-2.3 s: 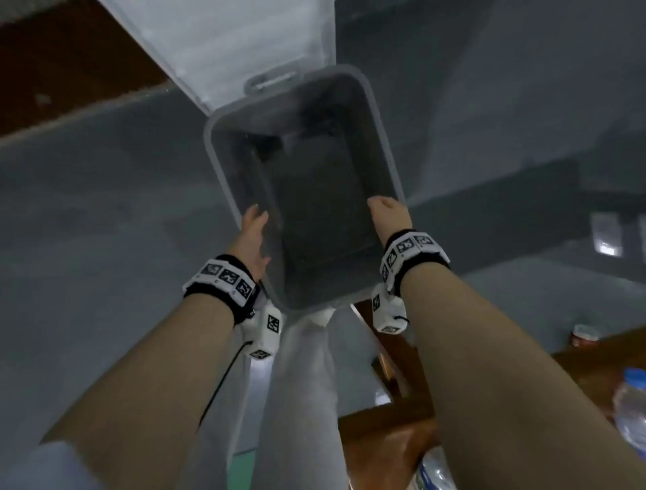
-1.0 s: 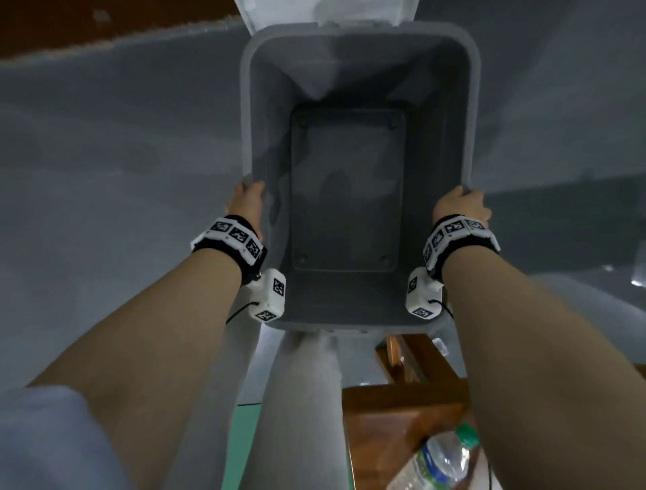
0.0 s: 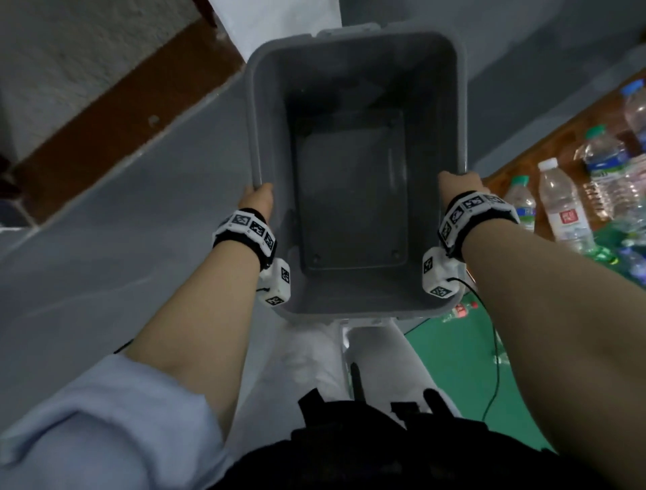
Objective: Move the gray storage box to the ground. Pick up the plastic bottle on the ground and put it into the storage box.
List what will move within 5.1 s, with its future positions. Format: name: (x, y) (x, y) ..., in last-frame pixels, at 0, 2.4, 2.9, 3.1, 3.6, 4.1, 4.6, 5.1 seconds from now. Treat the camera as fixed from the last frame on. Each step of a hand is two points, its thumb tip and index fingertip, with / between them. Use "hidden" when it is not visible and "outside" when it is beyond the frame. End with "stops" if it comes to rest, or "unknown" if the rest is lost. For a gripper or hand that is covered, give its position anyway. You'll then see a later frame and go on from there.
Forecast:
gray storage box: (356, 177) outside outside outside outside outside outside (574, 363)
left hand: (270, 182)/(261, 188) outside outside outside outside outside outside (632, 353)/(622, 356)
right hand: (448, 180)/(465, 186) outside unknown

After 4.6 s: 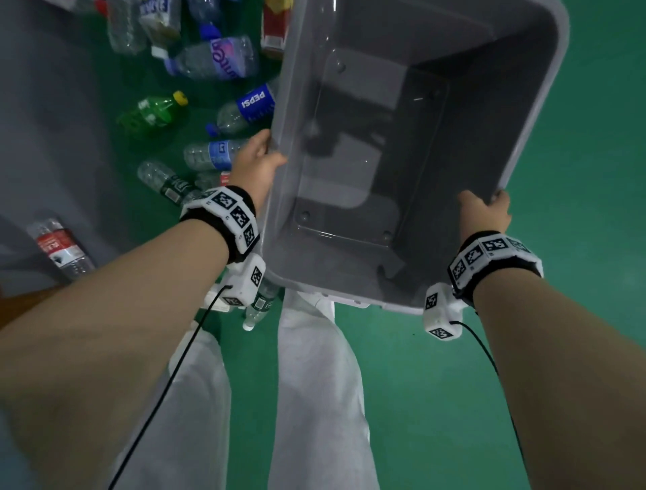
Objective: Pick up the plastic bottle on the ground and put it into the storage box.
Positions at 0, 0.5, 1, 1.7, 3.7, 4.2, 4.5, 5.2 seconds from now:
gray storage box: (399, 141) (387, 157) stops
clear bottle with white label: (216, 301) (216, 301) (216, 301) (205, 296) (364, 198) (361, 201) stops
small clear bottle with dark green label: (260, 303) (260, 303) (260, 303) (262, 295) (339, 220) (353, 230) (367, 231) (367, 231)
left hand: (288, 159)/(276, 139) (188, 269)/(199, 276) (184, 307)/(187, 308) (208, 287)/(203, 294) (365, 217)/(376, 184) (366, 206)/(361, 203) (367, 200)/(363, 201) (169, 233)/(182, 240)
right hand: (464, 195)/(492, 191) (271, 240)/(283, 224) (233, 301)/(247, 295) (244, 293)/(271, 289) (362, 225)/(360, 225) (350, 226)/(363, 232) (361, 229)/(353, 234) (196, 242)/(199, 244)

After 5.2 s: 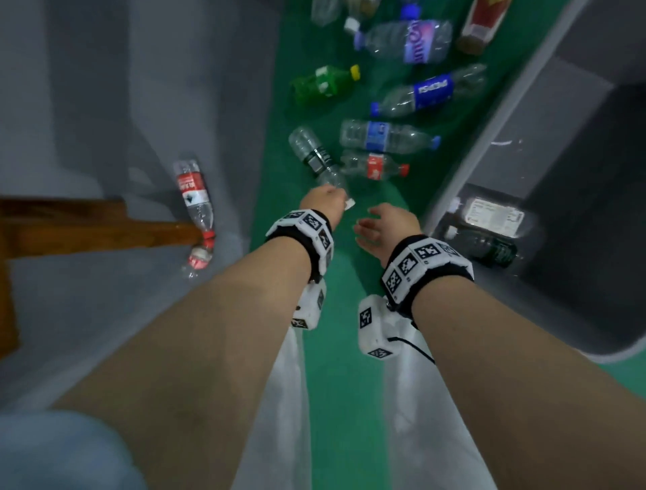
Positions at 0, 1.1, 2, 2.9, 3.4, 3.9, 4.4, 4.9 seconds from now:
small Coca-Cola bottle with red cap: (199, 259) (184, 250) (191, 246) (587, 179) (642, 207) (547, 195) (530, 189) (572, 94)
Nongfu Spring bottle with red and white label: (195, 195) (206, 191) (254, 185) (514, 231) (554, 255) (512, 237) (506, 242) (523, 238)
left hand: (342, 195)/(345, 206) (196, 265)/(190, 254) (223, 261)/(215, 247) (566, 220)/(545, 172) (602, 228)/(603, 181) (525, 208)/(540, 173) (516, 198)/(518, 171) (548, 196)/(536, 200)
right hand: (371, 210)/(363, 213) (193, 214)/(218, 209) (220, 209)/(249, 208) (493, 253)/(494, 269) (553, 239)/(551, 257) (527, 219)/(500, 227) (499, 215)/(491, 224) (520, 218)/(501, 224)

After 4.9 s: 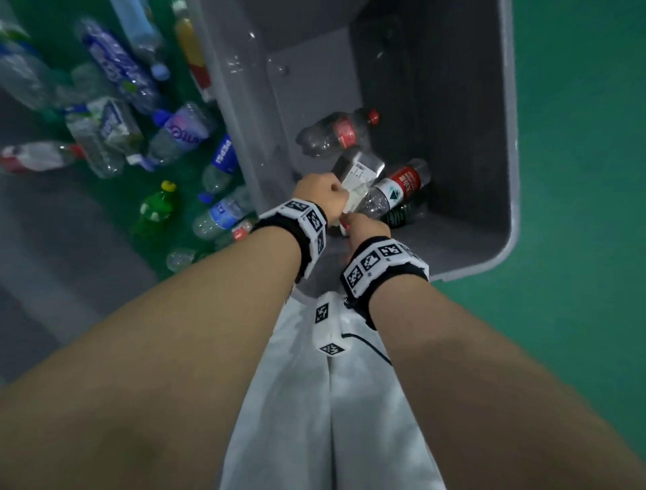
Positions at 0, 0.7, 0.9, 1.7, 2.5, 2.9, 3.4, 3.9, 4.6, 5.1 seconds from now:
tall clear bottle with dark green label: (183, 261) (183, 261) (183, 261) (195, 264) (154, 213) (263, 185) (385, 153) (392, 152) (375, 127) (375, 127)
small Coca-Cola bottle with red cap: (238, 232) (238, 232) (238, 232) (239, 234) (212, 240) (308, 224) (399, 210) (403, 208) (411, 211) (411, 211)
left hand: (338, 188)/(339, 191) (197, 284)/(205, 292) (198, 285)/(202, 298) (205, 256)/(202, 271) (167, 223)/(156, 218) (275, 213)/(248, 179) (398, 176)/(361, 152) (390, 169)/(379, 141) (365, 165)/(365, 157) (189, 181)/(202, 176)
right hand: (338, 216)/(338, 224) (226, 259)/(221, 266) (222, 260)/(218, 263) (237, 252)/(240, 232) (173, 231)/(222, 220) (288, 205)/(313, 214) (405, 179)/(408, 207) (404, 221)/(411, 200) (388, 195)/(388, 202) (220, 216)/(215, 224)

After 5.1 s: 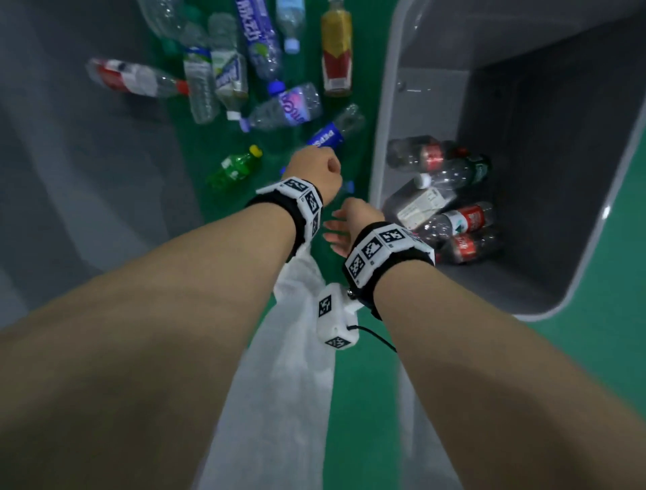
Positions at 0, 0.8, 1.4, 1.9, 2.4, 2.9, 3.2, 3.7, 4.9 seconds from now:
Pepsi bottle with blue label: (328, 135) (325, 139) (305, 149) (290, 152) (360, 161) (511, 173) (494, 174) (469, 168) (454, 154)
clear water bottle with blue label and cap: (302, 191) (307, 191) (304, 195) (306, 206) (362, 215) (484, 215) (478, 209) (460, 197) (465, 199)
left hand: (329, 172)/(336, 169) (324, 161)/(308, 142) (305, 170)/(288, 147) (296, 179)/(272, 158) (363, 193)/(336, 167) (500, 202)/(472, 178) (481, 191)/(465, 170) (455, 184)/(449, 154) (455, 163)/(449, 166)
right hand: (342, 209)/(333, 214) (304, 180)/(313, 201) (301, 181)/(322, 197) (295, 185)/(331, 195) (356, 205)/(378, 193) (498, 200)/(502, 200) (488, 189)/(498, 205) (474, 180)/(472, 192) (443, 189)/(441, 204)

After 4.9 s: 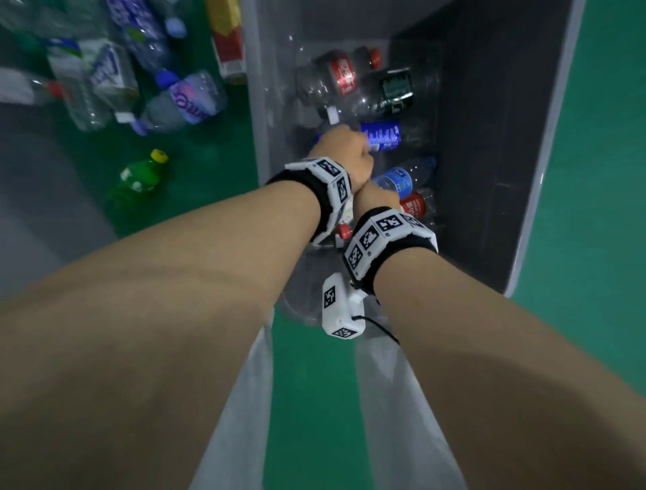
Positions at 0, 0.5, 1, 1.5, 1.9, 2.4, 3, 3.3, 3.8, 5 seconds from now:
green soda bottle with yellow cap: (137, 179) (137, 179) (137, 179) (137, 179) (157, 180) (89, 165) (165, 94) (324, 137) (384, 164) (360, 174)
Ganten bottle with pink and purple label: (183, 103) (183, 103) (183, 103) (183, 103) (179, 102) (152, 105) (249, 131) (369, 190) (393, 244) (380, 245)
left hand: (360, 148)/(360, 153) (175, 121)/(189, 129) (90, 167)/(102, 178) (126, 169)/(122, 165) (167, 192)/(148, 172) (104, 167)/(80, 158) (189, 105)/(169, 77) (357, 140)/(328, 120) (406, 178)/(383, 138) (374, 163)/(367, 166)
right hand: (354, 181)/(361, 198) (224, 161)/(232, 173) (150, 143)/(162, 153) (162, 117)/(177, 130) (161, 96)/(192, 115) (109, 92)/(190, 114) (210, 110)/(280, 136) (361, 176)/(392, 195) (387, 228)/(404, 249) (370, 231)/(376, 258)

